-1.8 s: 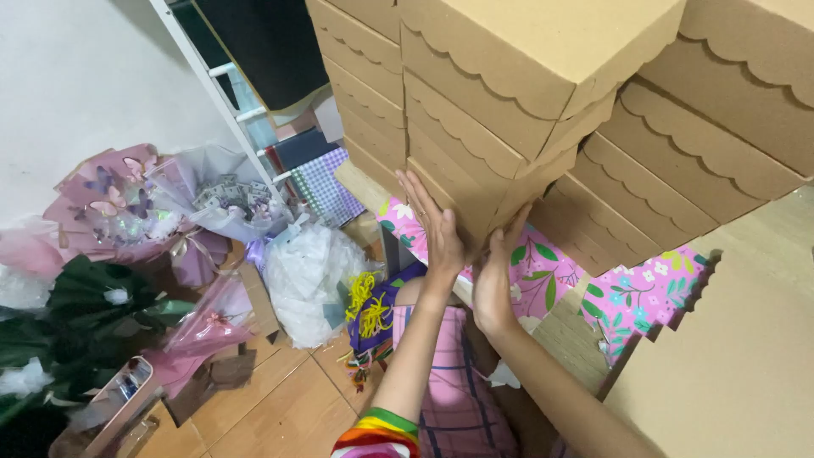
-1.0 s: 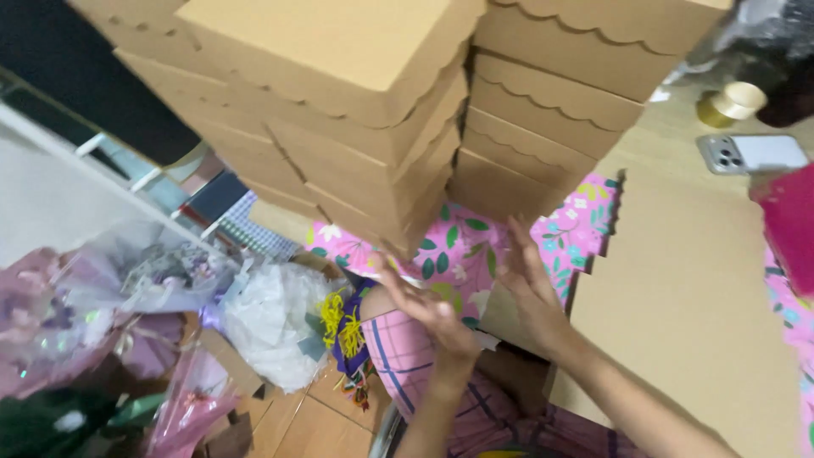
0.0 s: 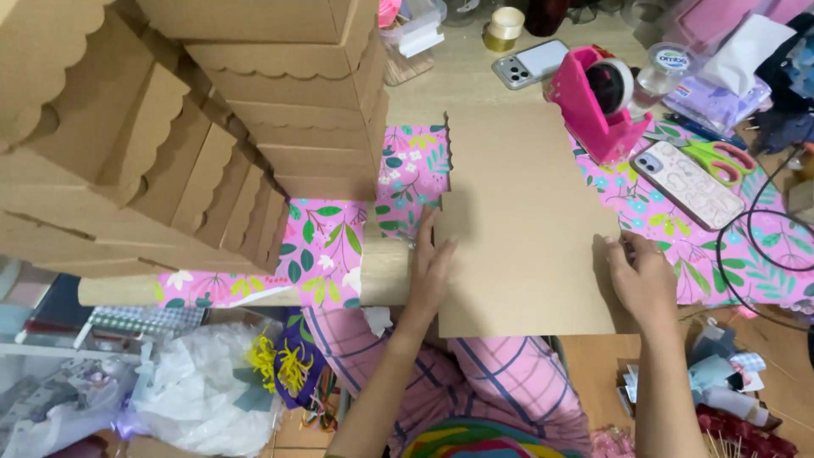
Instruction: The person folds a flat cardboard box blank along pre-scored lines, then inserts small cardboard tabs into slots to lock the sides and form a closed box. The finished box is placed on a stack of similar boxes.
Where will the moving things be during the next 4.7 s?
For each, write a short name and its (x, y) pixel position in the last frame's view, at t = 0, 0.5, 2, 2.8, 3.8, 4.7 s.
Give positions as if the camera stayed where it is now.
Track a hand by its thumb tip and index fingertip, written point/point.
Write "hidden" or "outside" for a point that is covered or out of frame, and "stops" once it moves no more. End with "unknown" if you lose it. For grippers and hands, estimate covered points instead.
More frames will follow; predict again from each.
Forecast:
flat brown cardboard box blank: (524, 226) (519, 230) (526, 243) (528, 245) (523, 248) (517, 242)
left hand: (451, 244)/(439, 211) (480, 288)/(477, 249) (507, 340)/(515, 275) (518, 344)/(512, 278) (533, 299)/(509, 290) (461, 230)/(478, 207)
right hand: (613, 245)/(626, 242) (576, 294)/(595, 256) (571, 356)/(563, 302) (580, 350)/(571, 300) (596, 304)/(588, 284) (500, 269)/(528, 225)

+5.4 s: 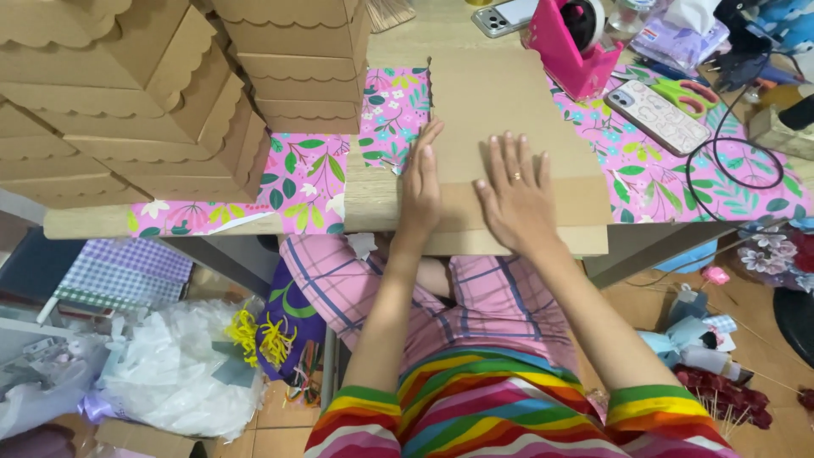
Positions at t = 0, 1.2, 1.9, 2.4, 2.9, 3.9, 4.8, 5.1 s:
flat brown cardboard box blank: (502, 150) (500, 149) (499, 149) (505, 177) (511, 141) (496, 158) stops
left hand: (427, 149)/(443, 122) (386, 148)/(426, 120) (396, 145)/(432, 122) (435, 163)/(467, 172) (410, 163)/(430, 153) (453, 186)/(419, 149) (442, 178)/(421, 149) (442, 179)/(419, 150)
right hand: (478, 180)/(492, 140) (443, 179)/(455, 142) (529, 191)/(531, 177) (587, 264)/(584, 274) (588, 86)/(600, 81) (532, 138)/(547, 103) (449, 157)/(464, 116) (485, 148)/(508, 111)

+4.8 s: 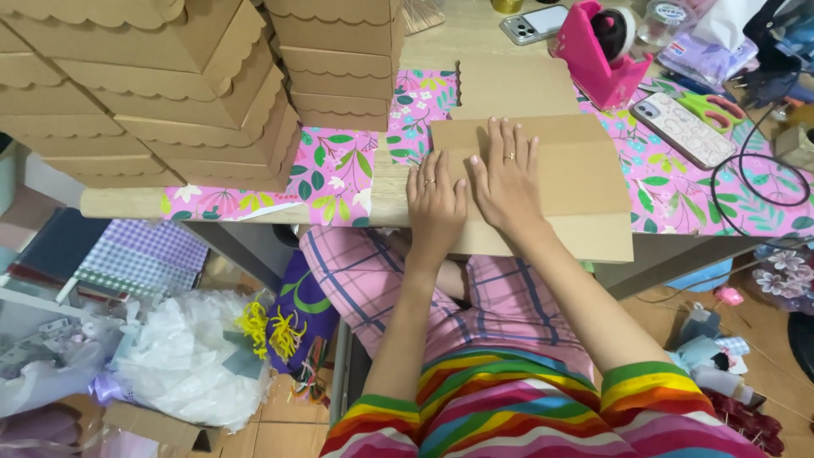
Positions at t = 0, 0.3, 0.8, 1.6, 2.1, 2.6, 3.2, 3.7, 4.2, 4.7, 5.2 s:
flat brown cardboard box blank: (527, 165) (525, 165) (524, 166) (521, 168) (523, 171) (531, 188) (546, 144) (534, 163) (521, 167) stops
left hand: (465, 180)/(447, 150) (465, 181)/(445, 151) (465, 181)/(447, 151) (463, 183)/(446, 154) (463, 190)/(441, 146) (433, 197)/(411, 163) (480, 204)/(453, 148) (496, 179)/(465, 159) (491, 193)/(452, 164) (483, 196)/(459, 202) (477, 199)/(464, 196)
right hand: (474, 159)/(492, 120) (510, 154)/(535, 119) (523, 154)/(551, 118) (597, 153)/(628, 129) (603, 158)/(615, 145) (616, 263)/(615, 240) (642, 179)/(645, 165) (616, 166)/(659, 135) (559, 174)/(564, 146) (503, 174)/(526, 143) (520, 175)/(548, 144)

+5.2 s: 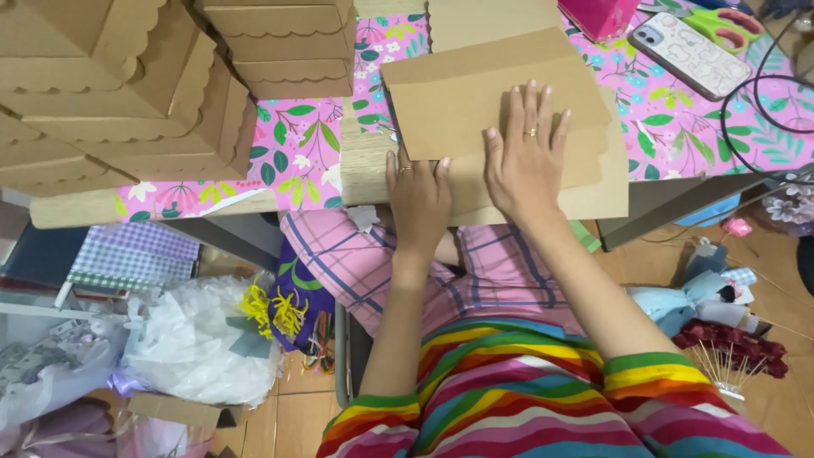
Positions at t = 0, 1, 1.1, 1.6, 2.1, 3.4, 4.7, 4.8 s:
flat brown cardboard box blank: (496, 122) (493, 121) (492, 122) (491, 123) (496, 120) (645, 133) (519, 199) (518, 194)
left hand: (446, 163)/(433, 161) (444, 160)/(427, 152) (443, 165)/(426, 155) (444, 160)/(422, 138) (438, 174)/(438, 159) (531, 162)/(508, 78) (461, 138)/(433, 167) (462, 131)/(438, 121)
right hand: (490, 131)/(520, 91) (458, 137)/(476, 94) (478, 132)/(496, 89) (591, 110)/(614, 83) (636, 134)/(612, 135) outside (569, 67)/(551, 38) (536, 64)/(522, 42)

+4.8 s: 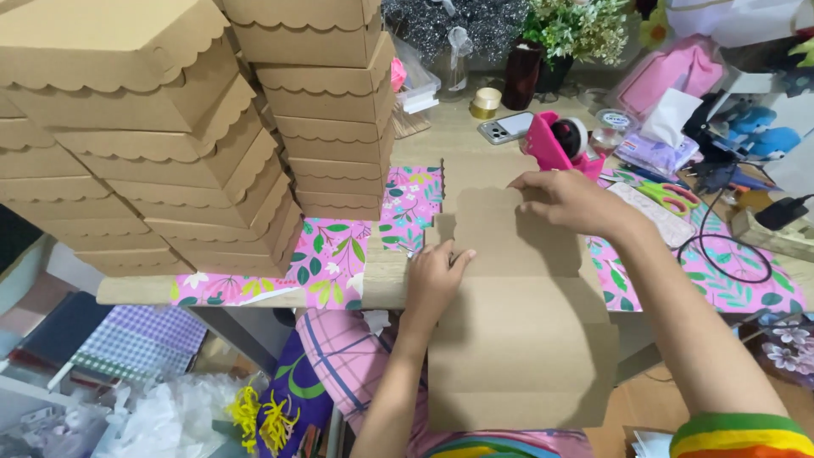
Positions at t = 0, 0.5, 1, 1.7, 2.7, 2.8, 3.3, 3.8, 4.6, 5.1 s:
flat brown cardboard box blank: (519, 308) (512, 315) (505, 324) (516, 315) (524, 269) (512, 268) (489, 276) (483, 264) (489, 257) (488, 258)
left hand: (473, 254)/(453, 246) (472, 247)/(478, 199) (482, 240)/(478, 223) (487, 242)/(475, 217) (404, 190)/(399, 186) (391, 199)/(386, 197) (392, 286)/(368, 245) (521, 356)/(525, 310) (544, 307)/(527, 298) (545, 275)/(547, 260)
right hand: (528, 212)/(517, 197) (500, 225)/(488, 221) (502, 245)/(484, 234) (540, 236)/(531, 217) (637, 254)/(622, 230) (625, 263)/(613, 235) (591, 383)/(576, 313) (594, 340)/(589, 318) (556, 267)/(563, 244) (570, 261)/(579, 243)

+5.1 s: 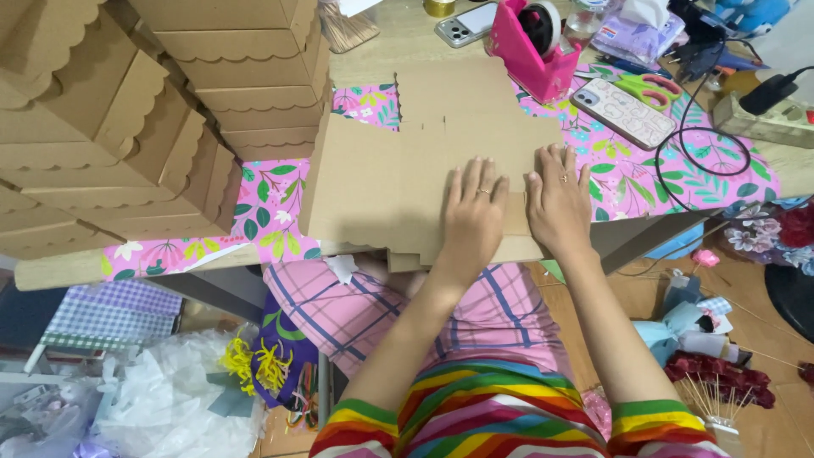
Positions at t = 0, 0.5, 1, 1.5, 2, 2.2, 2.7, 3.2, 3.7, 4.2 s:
flat brown cardboard box blank: (443, 182) (442, 181) (442, 184) (439, 182) (450, 183) (486, 187) (489, 184) (486, 179) stops
left hand: (504, 194)/(506, 176) (524, 191)/(501, 163) (505, 191)/(474, 158) (501, 192)/(470, 159) (462, 196)/(466, 175) (463, 234)/(448, 200) (468, 269)/(460, 210) (452, 236)/(450, 227) (454, 245)/(447, 231) (449, 248)/(448, 221)
right hand: (532, 174)/(543, 151) (529, 175)/(541, 152) (532, 176)/(545, 155) (542, 189)/(555, 159) (523, 189)/(531, 193) (560, 186)/(563, 186) (480, 282)/(489, 215) (499, 221)/(498, 229) (476, 201)/(482, 171) (435, 185)/(442, 150)

